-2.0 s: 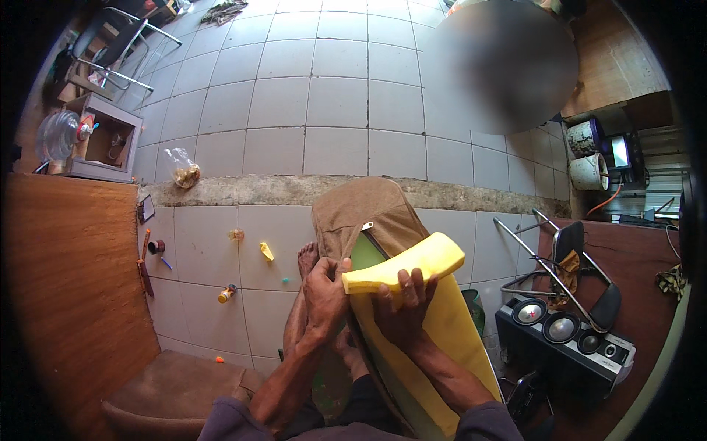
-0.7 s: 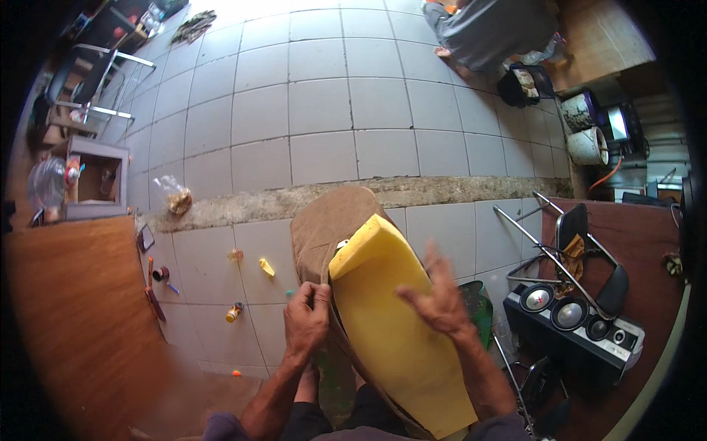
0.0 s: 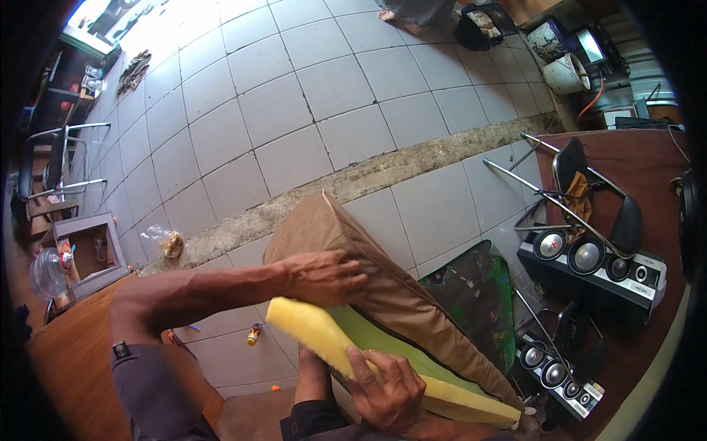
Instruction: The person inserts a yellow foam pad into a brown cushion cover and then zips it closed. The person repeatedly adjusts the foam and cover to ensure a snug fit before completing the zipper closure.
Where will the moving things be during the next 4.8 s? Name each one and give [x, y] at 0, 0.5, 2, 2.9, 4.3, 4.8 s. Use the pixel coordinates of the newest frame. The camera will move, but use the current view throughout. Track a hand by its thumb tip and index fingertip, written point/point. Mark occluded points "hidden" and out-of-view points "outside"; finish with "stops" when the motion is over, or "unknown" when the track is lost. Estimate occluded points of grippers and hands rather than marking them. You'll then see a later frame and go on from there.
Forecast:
yellow foam pad: [392, 373] [404, 344] [440, 323] [430, 320] [461, 294] [434, 315]
brown zippered cushion cover: [381, 292] [361, 279] [350, 259] [343, 268] [362, 246] [356, 263]
left hand: [345, 298]/[347, 289] [355, 277]/[354, 269] [366, 254]/[369, 241] [349, 248]/[349, 236] [416, 279]/[421, 267] [359, 260]/[364, 244]
right hand: [349, 378]/[349, 350] [347, 331]/[378, 302] [343, 297]/[351, 265] [352, 297]/[350, 273] [356, 246]/[363, 234] [320, 275]/[330, 247]

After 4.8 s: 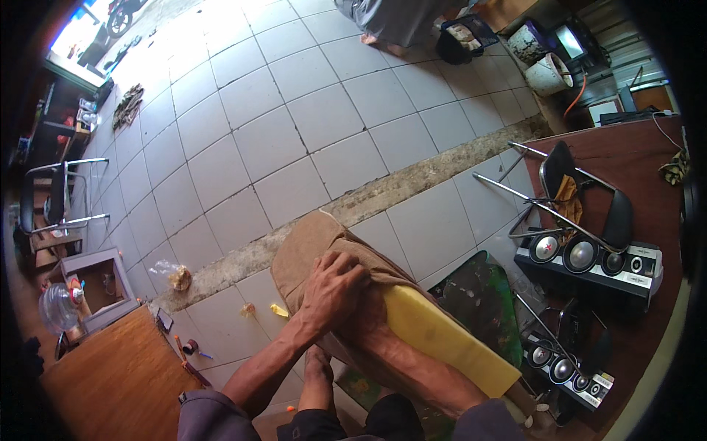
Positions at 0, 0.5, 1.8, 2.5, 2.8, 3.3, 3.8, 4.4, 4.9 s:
yellow foam pad: [433, 331] [419, 341] [411, 356] [420, 354] [431, 339] [413, 366] [417, 339] [420, 346] [420, 339]
brown zippered cushion cover: [359, 292] [344, 298] [357, 306] [372, 300] [349, 296] [345, 307] [345, 296] [338, 303] [341, 302]
left hand: [361, 289]/[365, 275] [366, 295]/[359, 289] [345, 300]/[346, 286] [351, 301]/[352, 296] [335, 308]/[323, 304] [335, 319]/[323, 329] [342, 316]/[335, 325] [310, 316]/[314, 328] [289, 302]/[298, 314]
right hand: [327, 303]/[334, 279] [316, 307]/[321, 285] [309, 331]/[311, 313] [317, 317]/[318, 304] [333, 304]/[332, 283] [340, 321]/[330, 300] [342, 309]/[345, 297] [359, 312]/[354, 287] [342, 313]/[338, 291]

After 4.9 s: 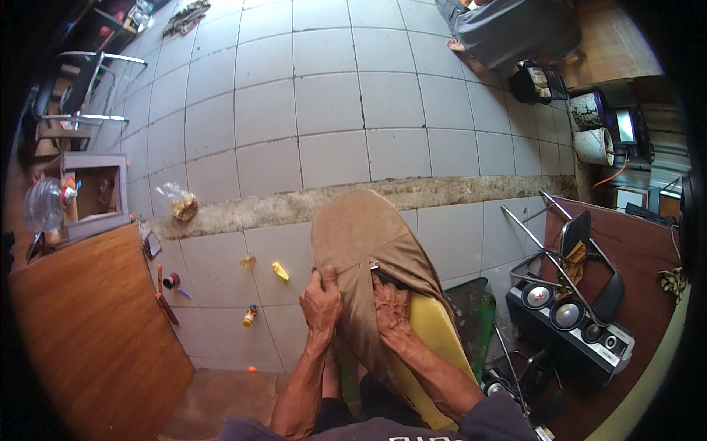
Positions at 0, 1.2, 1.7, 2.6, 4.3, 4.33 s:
yellow foam pad: [433, 342] [421, 365] [407, 375] [408, 371] [405, 383] [403, 386]
brown zippered cushion cover: [376, 287] [433, 312] [432, 316] [425, 322] [452, 337] [458, 338]
left hand: [325, 272]/[325, 286] [398, 358]/[409, 348] [403, 349]/[411, 332] [399, 345]/[414, 330] [403, 361]/[413, 340] [404, 358]/[412, 336]
right hand: [366, 297]/[369, 275] [426, 334]/[429, 316] [430, 333]/[430, 328] [419, 325]/[418, 319] [442, 358]/[446, 357] [444, 367]/[448, 366]

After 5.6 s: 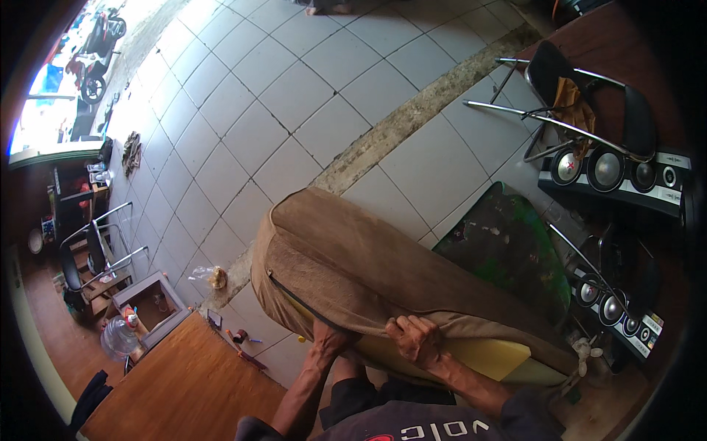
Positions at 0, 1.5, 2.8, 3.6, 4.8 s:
yellow foam pad: [395, 353] [390, 320] [406, 325] [410, 337] [431, 319]
brown zippered cushion cover: [403, 287] [353, 283] [351, 280] [371, 283] [414, 302]
left hand: [352, 313]/[348, 300] [353, 332]/[347, 332] [319, 315]/[332, 315] [372, 333]/[386, 325] [445, 357]/[441, 351]
right hand: [398, 332]/[396, 327] [395, 319]/[363, 317] [380, 333]/[360, 317] [375, 332]/[355, 310] [443, 360]/[429, 348]

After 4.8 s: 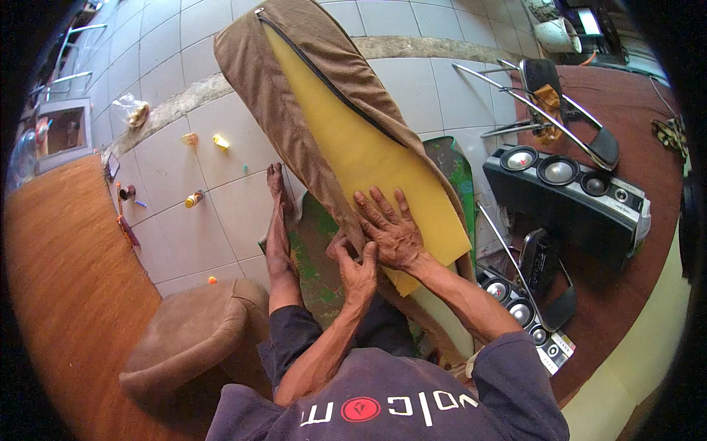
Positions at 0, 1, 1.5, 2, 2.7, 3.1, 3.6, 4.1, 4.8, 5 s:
yellow foam pad: [365, 171] [373, 159] [370, 197] [364, 218] [383, 197] [366, 178] [354, 172] [344, 166] [335, 138] [345, 144]
brown zippered cushion cover: [348, 154] [353, 140] [380, 194] [411, 222] [417, 215] [407, 199] [350, 167] [340, 131] [324, 102] [329, 101]
left hand: [360, 240]/[354, 237] [387, 224]/[369, 234] [437, 252]/[452, 233] [402, 263]/[417, 244] [431, 239]/[437, 223] [400, 201]/[420, 179] [397, 198]/[418, 173] [344, 127]/[346, 109] [348, 140]/[362, 106] [347, 143]/[362, 109]
right hand: [359, 239]/[350, 210] [367, 225]/[356, 198] [445, 237]/[442, 226] [428, 267]/[428, 249] [458, 241]/[462, 234] [428, 245]/[441, 225] [438, 203]/[440, 184] [376, 126]/[380, 102] [370, 99]/[381, 85] [382, 111]/[379, 89]

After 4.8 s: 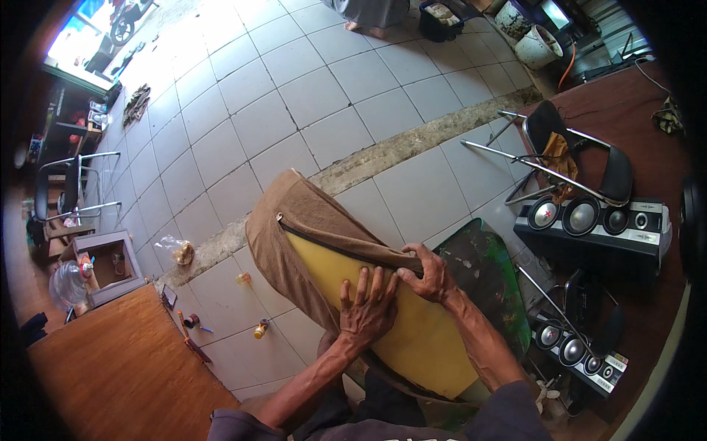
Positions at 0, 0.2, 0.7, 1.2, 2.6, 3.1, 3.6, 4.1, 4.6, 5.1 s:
yellow foam pad: [381, 309] [390, 312] [377, 332] [362, 321] [437, 364] [414, 347] [399, 352] [392, 351] [391, 345] [404, 351]
brown zippered cushion cover: [365, 281] [367, 271] [375, 275] [354, 272] [361, 272] [350, 255] [346, 257] [338, 266] [330, 262] [330, 274]
left hand: [391, 304]/[397, 276] [391, 307]/[397, 278] [388, 310]/[387, 288] [273, 243]/[266, 232] [280, 234]/[273, 238] [363, 288]/[336, 285] [299, 233]/[305, 246] [283, 249]/[281, 254] [275, 241]/[291, 251] [267, 249]/[284, 260]
right hand: [402, 268]/[408, 249] [413, 267]/[407, 248] [402, 296]/[393, 278] [384, 311]/[379, 286] [407, 330]/[415, 323] [363, 219]/[378, 186] [346, 198]/[368, 179] [377, 256]/[390, 234] [316, 195]/[334, 188] [316, 231]/[338, 200]

